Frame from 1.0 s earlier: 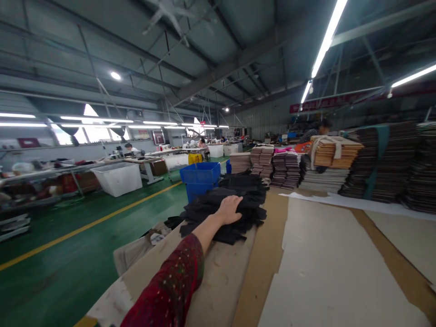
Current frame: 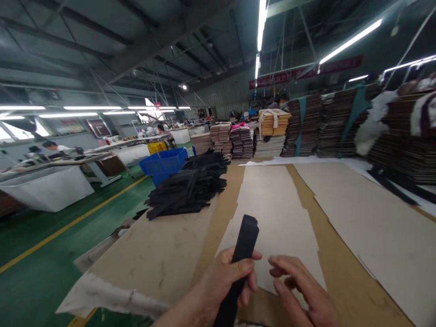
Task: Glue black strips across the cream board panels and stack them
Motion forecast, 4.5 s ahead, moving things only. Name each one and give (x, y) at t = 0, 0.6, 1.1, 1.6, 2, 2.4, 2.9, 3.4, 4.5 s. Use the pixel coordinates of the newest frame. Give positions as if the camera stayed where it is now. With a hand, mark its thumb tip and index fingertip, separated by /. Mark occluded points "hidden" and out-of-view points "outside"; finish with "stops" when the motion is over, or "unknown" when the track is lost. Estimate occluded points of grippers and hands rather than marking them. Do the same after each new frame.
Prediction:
bundle of black strips: (238, 268) (208, 256) (210, 281) (244, 312) (265, 320) (273, 319) (282, 323) outside outside
cream board panel: (271, 268) (269, 260) (274, 273) (276, 279) stops
black strip: hidden hidden hidden hidden hidden hidden (294, 305) (294, 309) (297, 319)
left hand: (254, 260)/(257, 256) (228, 242)/(228, 242) (222, 271)/(227, 264) (256, 300)/outside (282, 309)/outside (287, 310)/outside (300, 318)/outside (304, 322)/outside (286, 300)/outside
right hand: (280, 284)/(269, 267) (313, 282)/(312, 259) (324, 314)/(320, 288) unknown

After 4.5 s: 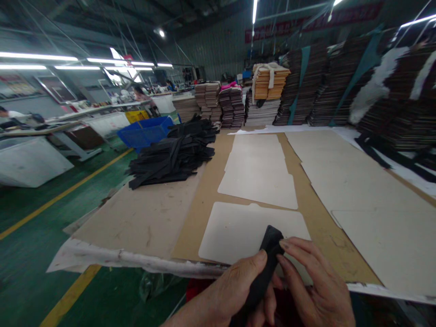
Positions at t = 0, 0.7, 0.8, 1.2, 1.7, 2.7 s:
bundle of black strips: (259, 277) (251, 269) (250, 269) (188, 259) (189, 229) (202, 223)
black strip: (269, 263) (265, 270) (267, 267) (256, 267) (251, 238) (250, 229)
left hand: (261, 250)/(283, 293) (262, 250)/(274, 281) (267, 257)/(274, 282) (208, 268)/(206, 269) (208, 228)/(206, 230) (216, 221)/(214, 220)
right hand: (287, 263)/(281, 251) (287, 272)/(280, 264) (286, 272)/(278, 266) (304, 262)/(305, 267) (303, 255)/(302, 247) (297, 235)/(296, 237)

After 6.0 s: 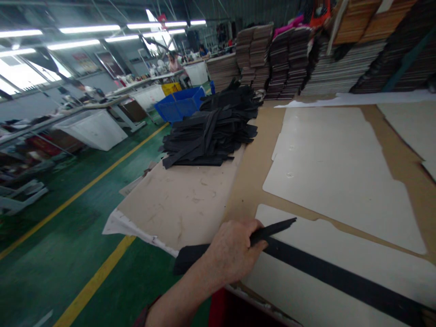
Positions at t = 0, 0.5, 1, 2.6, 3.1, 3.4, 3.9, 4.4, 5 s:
bundle of black strips: (235, 245) (235, 246) (237, 255) (135, 263) (182, 232) (265, 190) (272, 269) outside outside
cream board panel: (327, 271) (327, 271) (327, 271) (224, 238) (206, 220) stops
cream board panel: (330, 193) (330, 193) (330, 193) (330, 193) (330, 193) (331, 193) (389, 284) (389, 316) (389, 316)
black strip: (330, 273) (333, 275) (330, 270) (223, 229) (206, 215) stops
left hand: (266, 244)/(267, 240) (266, 243)/(264, 240) (254, 252)/(279, 249) (183, 268)/(195, 231) (211, 227)/(214, 228) (291, 199)/(282, 190) (295, 285)/(295, 261) outside outside

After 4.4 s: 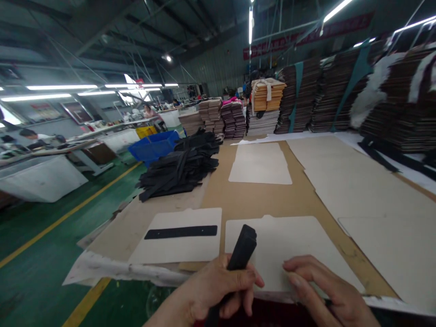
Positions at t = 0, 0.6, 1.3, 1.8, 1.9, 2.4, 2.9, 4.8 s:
bundle of black strips: (233, 271) (257, 273) (242, 275) (220, 253) (221, 249) (225, 253) (226, 252) (221, 262)
black strip: hidden (272, 260) (284, 277) (275, 247) (274, 246) (273, 243) (273, 243) (277, 245)
left hand: (257, 274)/(261, 286) (289, 289)/(283, 306) (268, 293)/(267, 298) (237, 250)/(235, 251) (236, 249)/(234, 249) (237, 243)/(235, 240) (238, 242)/(235, 238) (234, 251)/(239, 245)

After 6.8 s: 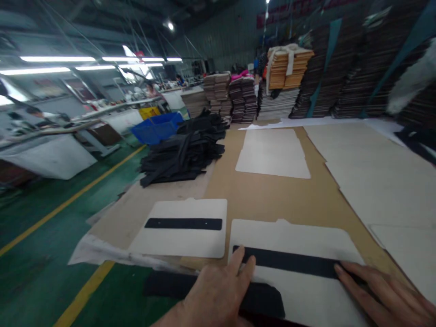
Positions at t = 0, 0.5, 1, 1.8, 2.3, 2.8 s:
bundle of black strips: (215, 291) (227, 281) (107, 232) (109, 254) (134, 219) (138, 228)
cream board panel: (292, 266) (281, 265) (200, 208) (183, 231) (196, 220) (218, 217)
black strip: (287, 262) (284, 260) (206, 201) (183, 226) (198, 215) (217, 211)
left hand: outside/(252, 259) (244, 286)/(247, 272) (130, 226)/(154, 210) (122, 254)/(148, 233) (142, 223)/(157, 222) (151, 221)/(153, 225)

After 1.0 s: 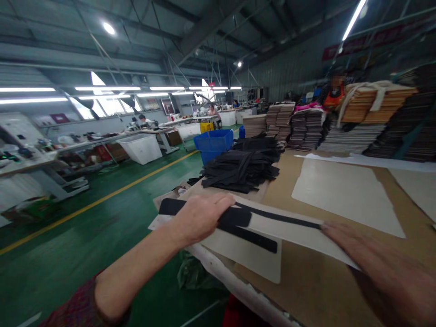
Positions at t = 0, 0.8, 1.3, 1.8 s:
bundle of black strips: (203, 213) (183, 229) (208, 210) (202, 218)
cream board panel: (272, 221) (235, 236) (251, 230) (273, 237)
black strip: (274, 216) (235, 231) (254, 226) (274, 230)
left hand: (217, 214)/(233, 207) (190, 234)/(208, 225) (213, 215)/(220, 219) (212, 215)/(211, 219)
right hand: (349, 260)/(323, 235) (274, 272)/(261, 249) (365, 238)/(342, 222) (324, 238)/(317, 231)

